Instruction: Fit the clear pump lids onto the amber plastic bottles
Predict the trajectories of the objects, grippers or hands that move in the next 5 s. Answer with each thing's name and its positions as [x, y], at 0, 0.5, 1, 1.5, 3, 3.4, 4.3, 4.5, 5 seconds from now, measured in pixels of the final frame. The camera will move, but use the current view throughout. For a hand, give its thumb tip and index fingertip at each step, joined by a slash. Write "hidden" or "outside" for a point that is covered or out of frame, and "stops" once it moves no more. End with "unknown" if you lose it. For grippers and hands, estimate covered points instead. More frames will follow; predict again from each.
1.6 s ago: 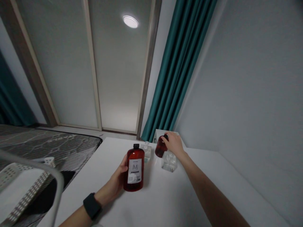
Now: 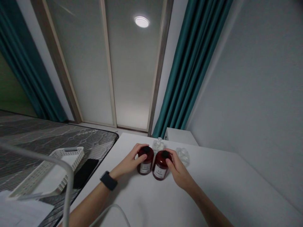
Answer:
amber plastic bottle with white label: [145, 161] [127, 152] [124, 137] [124, 137] [125, 131] stops
amber plastic bottle with white label: [161, 165] [141, 156] [135, 140] [135, 138] [136, 133] stops
clear square bottle: [158, 148] [158, 148] [158, 148] [158, 148] [158, 148] [158, 148] [158, 148] [160, 149] [178, 148]
clear square bottle: [183, 157] [183, 157] [183, 157] [183, 157] [183, 157] [183, 157] [183, 157] [182, 157] [191, 164]
small black screw cap: [165, 154] [144, 146] [138, 132] [137, 130] [137, 125] [136, 122] stops
clear pump lid with tube: [160, 141] [160, 141] [160, 141] [160, 141] [160, 141] [160, 141] [160, 141] [162, 141] [180, 142]
left hand: [146, 155]/[149, 146] [129, 145]/[133, 141] [125, 131]/[128, 129] [120, 138]/[115, 128] [125, 140]/[122, 132] [122, 137]/[118, 128] [157, 151]/[157, 138] [160, 152]/[160, 140] [179, 151]/[176, 142]
right hand: [167, 158]/[164, 150] [146, 148]/[143, 144] [140, 133]/[137, 131] [145, 134]/[147, 129] [135, 142]/[143, 132] [134, 141]/[144, 132] [190, 162]/[189, 156] [185, 161]/[190, 148] [195, 171]/[193, 154]

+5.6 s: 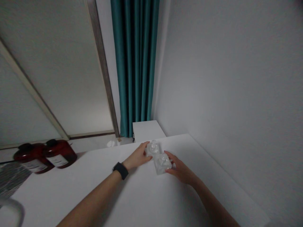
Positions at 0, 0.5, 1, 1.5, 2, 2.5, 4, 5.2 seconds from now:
clear square bottle: [153, 150] [159, 147] [158, 141] [157, 140] [156, 139] [157, 139] [150, 150] [150, 150]
clear square bottle: [162, 163] [170, 148] [168, 140] [167, 138] [166, 138] [168, 138] [166, 143] [166, 143]
clear pump lid with tube: [153, 144] [159, 141] [158, 134] [158, 132] [157, 132] [158, 132] [156, 137] [156, 137]
left hand: [151, 157]/[152, 143] [156, 153]/[155, 139] [157, 148]/[155, 134] [156, 147]/[152, 131] [157, 147]/[152, 132] [157, 147]/[153, 133] [116, 156]/[118, 158] [87, 208]/[92, 208]
right hand: [168, 171]/[164, 152] [174, 152]/[172, 141] [170, 145]/[171, 134] [169, 144]/[169, 132] [169, 144]/[169, 131] [169, 144]/[170, 132] [144, 155]/[144, 146] [99, 202]/[93, 208]

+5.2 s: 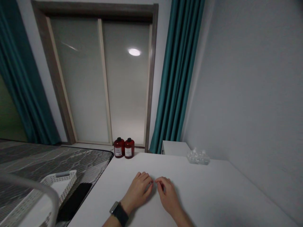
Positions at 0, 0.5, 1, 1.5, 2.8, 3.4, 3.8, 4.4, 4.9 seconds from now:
clear square bottle: [194, 158] [194, 158] [194, 158] [194, 158] [194, 158] [190, 157] [179, 171] [175, 180] [180, 177]
clear square bottle: [204, 158] [204, 158] [204, 158] [204, 158] hidden [206, 156] [200, 162] [187, 174] [191, 173]
clear pump lid with tube: [195, 151] [195, 151] [195, 151] [195, 151] hidden [194, 151] [183, 164] [179, 171] [183, 169]
left hand: [151, 183]/[153, 186] [151, 182]/[153, 186] [152, 182]/[154, 186] [152, 183]/[155, 188] [156, 189]/[160, 193] [159, 192]/[161, 196] [158, 194]/[161, 198] [144, 169]/[146, 168] [131, 139]/[127, 137]
right hand: [158, 182]/[154, 185] [157, 185]/[152, 185] [156, 184]/[152, 186] [157, 184]/[153, 187] [189, 152]/[192, 147] [192, 151]/[196, 151] [182, 165]/[185, 162] [179, 174]/[182, 171] [178, 174]/[182, 171]

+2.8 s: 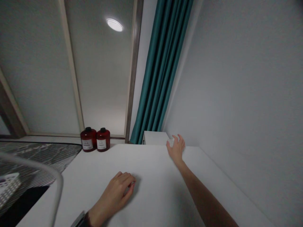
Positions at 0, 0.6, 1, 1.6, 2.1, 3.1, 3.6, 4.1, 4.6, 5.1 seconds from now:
amber plastic bottle with white label: [89, 140] [89, 140] [89, 140] [89, 140] [91, 143] [96, 167] [94, 149] [95, 159] stops
amber plastic bottle with white label: [103, 140] [103, 140] [103, 140] [103, 140] [104, 142] [108, 167] [112, 166] [117, 175] [121, 174] [126, 180]
clear square bottle: [171, 143] [170, 147] [158, 162] [153, 172] [159, 169] stops
clear square bottle: hidden [183, 144] [178, 150] [166, 164] [171, 165] stops
small black screw cap: [103, 130] [103, 130] [103, 130] [103, 130] hidden hidden [112, 156] [115, 164] [121, 167] [133, 180]
clear pump lid with tube: hidden [174, 141] [163, 155] [158, 162] [162, 159] stops
left hand: [132, 184]/[136, 187] [135, 186]/[137, 190] [134, 189]/[137, 193] [118, 164]/[121, 162] [105, 130]/[100, 127] [114, 152]/[111, 153] [116, 161]/[114, 149] [119, 175]/[115, 159] [124, 181]/[118, 160] [126, 189]/[129, 169]
right hand: [168, 142]/[172, 137] [171, 141]/[174, 140] [161, 155]/[165, 151] [158, 164]/[161, 160] [157, 164]/[161, 161] [158, 164]/[160, 161] [162, 160]/[164, 154] [161, 160]/[167, 152] [145, 170]/[140, 163] [131, 178]/[129, 178]

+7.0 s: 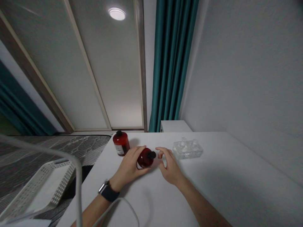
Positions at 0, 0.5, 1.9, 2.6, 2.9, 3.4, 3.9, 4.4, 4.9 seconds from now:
amber plastic bottle with white label: [145, 159] [147, 161] [141, 154] [141, 145] stops
clear square bottle: [180, 150] [180, 150] [180, 150] [180, 150] [176, 150] [175, 150] [154, 170] [154, 171] [151, 173]
small black screw cap: [152, 155] [159, 158] [158, 144] stops
clear pump lid with tube: [183, 141] [183, 141] [183, 141] [183, 141] [178, 139] [177, 142] [154, 157] [156, 157] [151, 161]
left hand: [148, 166]/[147, 147] [150, 168]/[149, 149] [140, 154]/[137, 141] [138, 155]/[135, 142] [139, 155]/[139, 145] [139, 152]/[139, 144] [137, 151]/[138, 141] [153, 168]/[155, 163] [151, 167]/[156, 163]
right hand: [161, 161]/[155, 150] [158, 159]/[153, 157] [160, 157]/[152, 152] [181, 143]/[181, 134] [179, 143]/[179, 135] [179, 142]/[174, 140] [156, 153]/[156, 149] [163, 161]/[155, 151] [154, 181]/[152, 148]

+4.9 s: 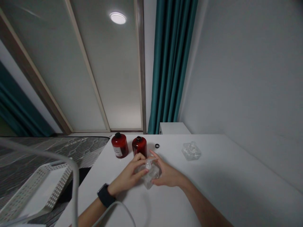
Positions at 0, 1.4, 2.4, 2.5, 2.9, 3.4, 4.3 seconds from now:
clear pump lid with tube: [149, 163] [152, 158] [151, 159] [153, 158] [150, 159] [154, 158] [163, 150]
left hand: [149, 169]/[154, 165] [152, 173]/[147, 166] stops
right hand: [153, 183]/[151, 150] [156, 160]/[153, 150] [158, 164]/[153, 151] [157, 165]/[152, 151] [153, 166]/[149, 156] [152, 161]/[149, 155] [160, 151]/[159, 147]

